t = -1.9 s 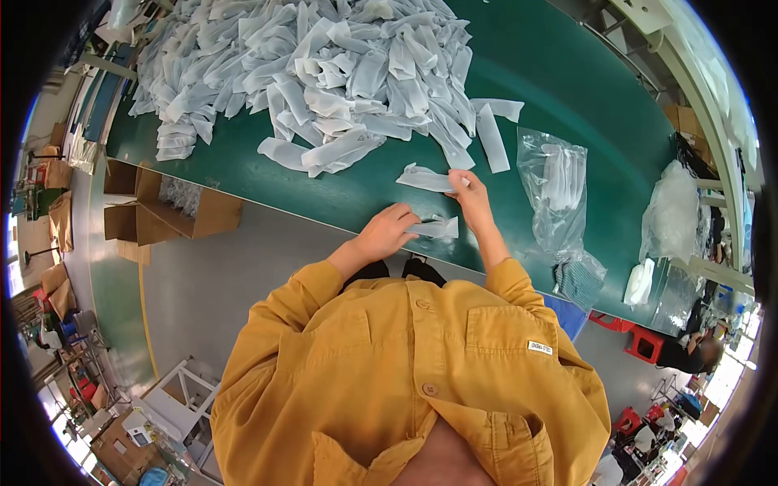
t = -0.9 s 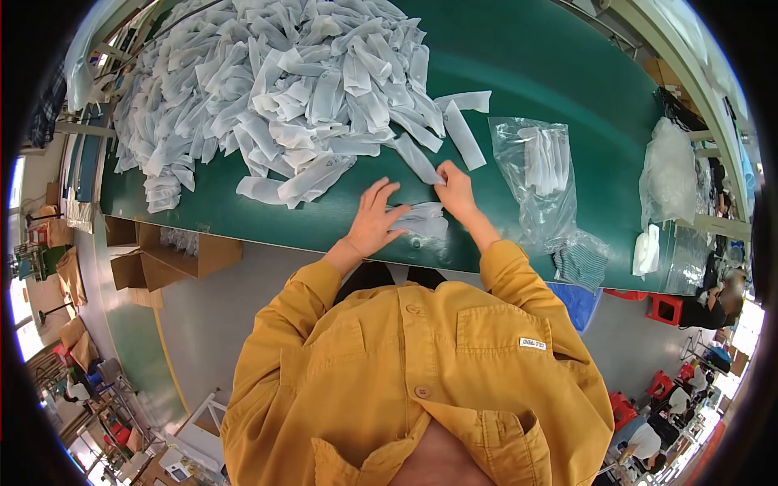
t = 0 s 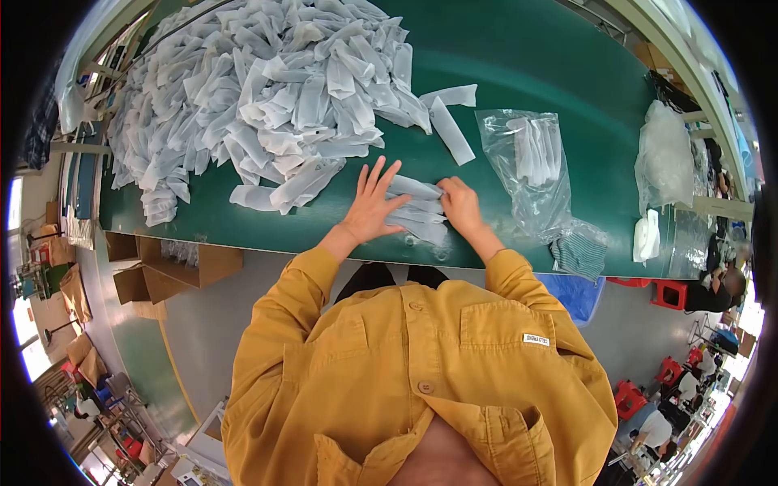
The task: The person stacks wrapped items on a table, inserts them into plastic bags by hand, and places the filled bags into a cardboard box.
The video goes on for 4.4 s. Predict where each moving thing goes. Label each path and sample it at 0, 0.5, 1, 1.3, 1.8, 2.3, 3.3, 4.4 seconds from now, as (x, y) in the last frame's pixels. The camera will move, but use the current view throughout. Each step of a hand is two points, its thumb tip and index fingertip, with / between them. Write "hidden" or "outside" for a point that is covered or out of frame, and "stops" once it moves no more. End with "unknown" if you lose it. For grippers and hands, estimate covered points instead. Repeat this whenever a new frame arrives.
clear plastic bag: (529, 168) (529, 168) (529, 168) (529, 168) (529, 168) (536, 172) (523, 166) (508, 161)
stack of wrapped items: (419, 216) (422, 217) (429, 215) (431, 211) (426, 199) (548, 283) (502, 147) hidden
white wrapped item: (451, 131) (451, 131) (445, 156) (434, 184) hidden hidden hidden hidden
left hand: (401, 229)/(409, 198) (403, 232)/(411, 202) (407, 229)/(418, 191) (410, 225)/(425, 189) (414, 180)/(418, 174) (534, 243)/(535, 229) (528, 243)/(529, 242) (441, 221)/(441, 210)
right hand: (445, 195)/(440, 188) (443, 194)/(441, 185) (461, 179)/(460, 172) (460, 193)/(454, 183) (423, 219)/(428, 177) (539, 305)/(550, 281) (481, 164)/(514, 148) (529, 203)/(531, 196)

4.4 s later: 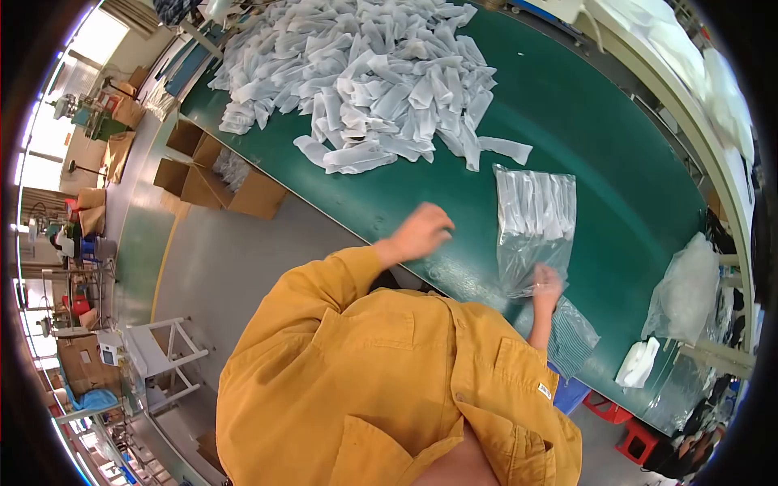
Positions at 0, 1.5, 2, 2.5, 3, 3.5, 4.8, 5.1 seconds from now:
stack of wrapped items: (362, 154) (350, 172) (321, 191) (318, 209) (352, 208) (366, 212) (392, 217) (391, 219)
white wrapped item: (314, 152) (314, 152) (314, 152) (326, 158) (382, 201) hidden hidden hidden
white wrapped item: hidden hidden hidden hidden hidden hidden (392, 153) (376, 176)
left hand: (446, 236)/(450, 227) (348, 189)/(352, 192) (323, 207)/(323, 204) (324, 229)/(321, 218) (350, 213)/(348, 201) (363, 228)/(367, 207) (378, 232)/(388, 211) (382, 238)/(392, 207)
right hand: (536, 271)/(541, 268) (400, 147)/(395, 143) (327, 147)/(332, 146) (324, 138)/(336, 144) (392, 195)/(397, 205) (351, 159)/(352, 155) (397, 171)/(404, 164) (374, 170)/(368, 160)

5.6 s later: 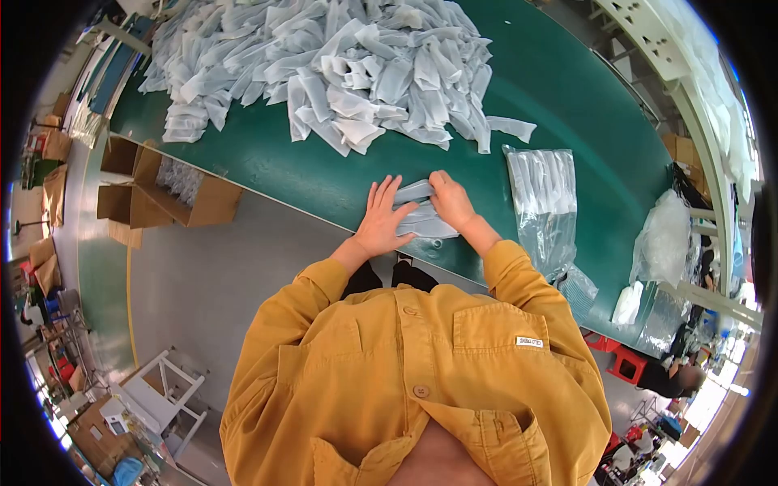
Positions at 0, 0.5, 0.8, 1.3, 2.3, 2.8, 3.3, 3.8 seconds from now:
stack of wrapped items: (425, 219) (424, 215) (440, 220) (451, 224) (459, 206) (473, 224) (546, 311) (547, 203)
white wrapped item: (481, 134) (481, 134) (481, 134) (482, 166) hidden hidden hidden hidden
left hand: (409, 234)/(416, 203) (412, 234)/(420, 193) (411, 234)/(428, 196) (424, 231)/(445, 201) (458, 203)/(463, 181) (474, 203)/(483, 199) (552, 269)/(555, 262) (568, 258)/(568, 253)
right hand: (434, 195)/(432, 184) (422, 240)/(429, 195) (463, 165)/(484, 151) (497, 186)/(491, 186) (447, 226)/(469, 185) (459, 242)/(486, 213) (533, 320)/(558, 319) (535, 209)/(552, 203)

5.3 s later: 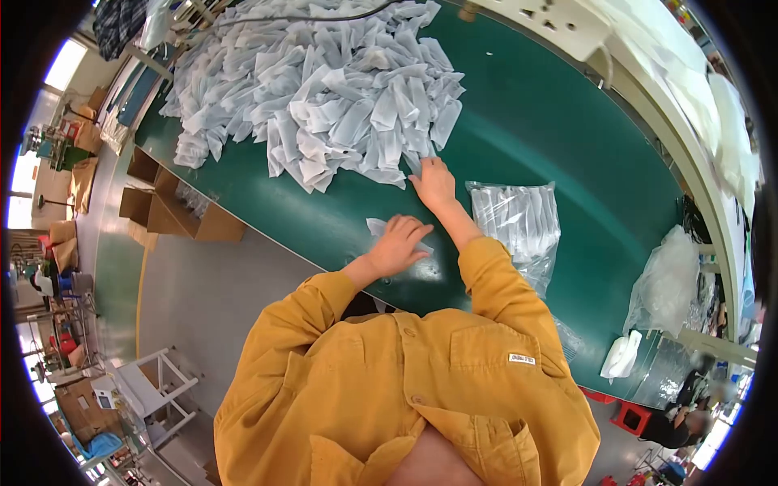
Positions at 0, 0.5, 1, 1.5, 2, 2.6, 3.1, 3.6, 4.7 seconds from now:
stack of wrapped items: (399, 236) (400, 262) (377, 253) (382, 249) (371, 258) (372, 250) (388, 264) (395, 260) (399, 237)
white wrapped item: (416, 158) (399, 216) (382, 214) hidden hidden hidden hidden hidden hidden
white wrapped item: (384, 176) (384, 176) (384, 176) (374, 176) (342, 213) hidden hidden hidden hidden
white wrapped item: hidden hidden hidden hidden hidden (375, 147) (402, 209) (397, 240) hidden
left hand: (424, 253)/(432, 227) (380, 269)/(386, 255) (358, 254)/(362, 241) (359, 259)/(365, 247) (351, 273)/(357, 251) (352, 262)/(358, 242) (366, 268)/(381, 247) (372, 263)/(390, 247) (391, 255)/(402, 223)
right hand: (415, 174)/(423, 164) (408, 217)/(406, 200) (396, 229)/(403, 223) (381, 189)/(392, 179) (367, 197)/(359, 188) (373, 168)/(380, 152) (422, 230)/(429, 219) (418, 254)/(419, 247) (396, 262)/(413, 219)

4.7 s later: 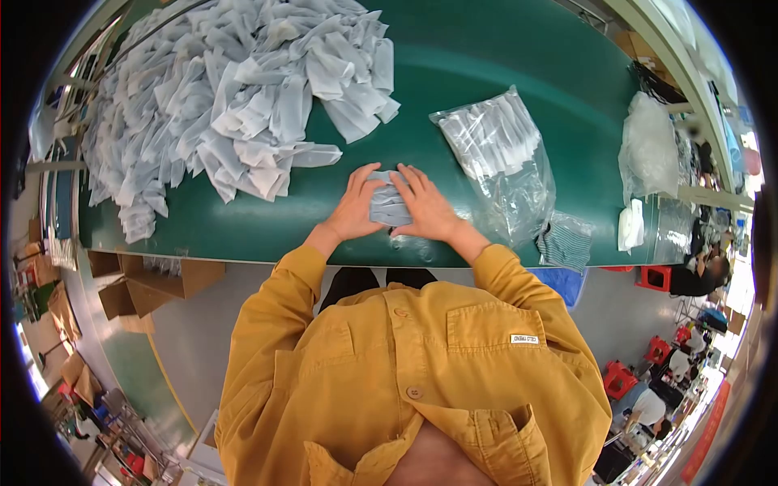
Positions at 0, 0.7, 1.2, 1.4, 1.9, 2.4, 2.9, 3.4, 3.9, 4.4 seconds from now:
clear plastic bag: (500, 158) (500, 158) (512, 154) (506, 153) (496, 162) (487, 162) (481, 159) stops
stack of wrapped items: (389, 199) (425, 215) (540, 245) (529, 217) (496, 150) hidden hidden hidden hidden hidden
stack of wrapped items: hidden hidden hidden hidden hidden hidden hidden (284, 205) (361, 238) (371, 228)
left hand: (388, 221)/(386, 185) (409, 181)/(415, 177) (532, 224)/(530, 220) (537, 219)/(535, 217) (528, 246)/(531, 244) (517, 244)/(514, 238) (273, 204)/(248, 195) (307, 227)/(313, 219) (365, 246)/(373, 229) (351, 243)/(350, 231)
right hand: (397, 225)/(395, 176) (421, 243)/(436, 200) (538, 264)/(548, 241) (538, 213)/(523, 200) (464, 166)/(498, 143) (465, 165)/(485, 136) (536, 208)/(540, 209) (268, 159)/(266, 149) (399, 178)/(397, 175) (392, 200)/(394, 184)

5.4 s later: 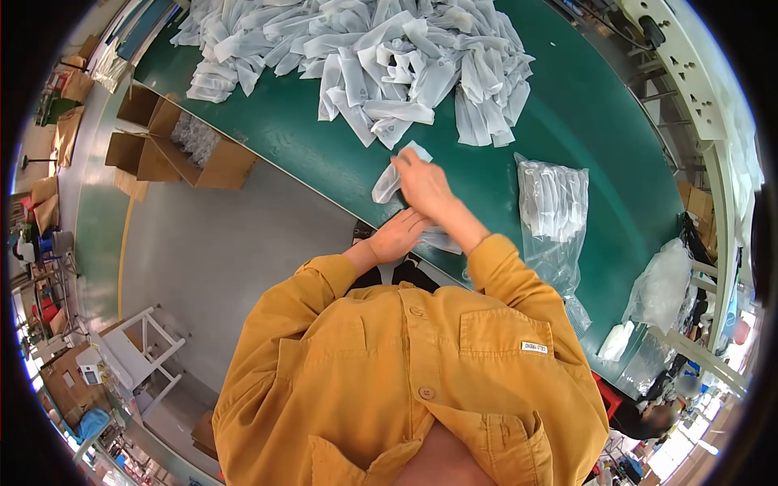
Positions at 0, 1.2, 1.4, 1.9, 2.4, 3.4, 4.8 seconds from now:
stack of wrapped items: (438, 237) (432, 221) (432, 216) (436, 216) (431, 215) (471, 203) (562, 229)
white wrapped item: hidden (395, 126) (395, 126) (395, 126) (403, 156) hidden hidden
left hand: (421, 242)/(434, 221) (408, 228)/(418, 204) (411, 229)/(422, 203) (413, 230)/(424, 203) (410, 230)/(415, 197) (460, 239)/(462, 227) (559, 281)/(560, 279)
right hand: (404, 176)/(396, 161) (459, 186)/(457, 186) (449, 193)/(446, 189) (451, 153)/(439, 140) (428, 153)/(423, 142) (455, 238)/(490, 215) (547, 250)/(553, 247)

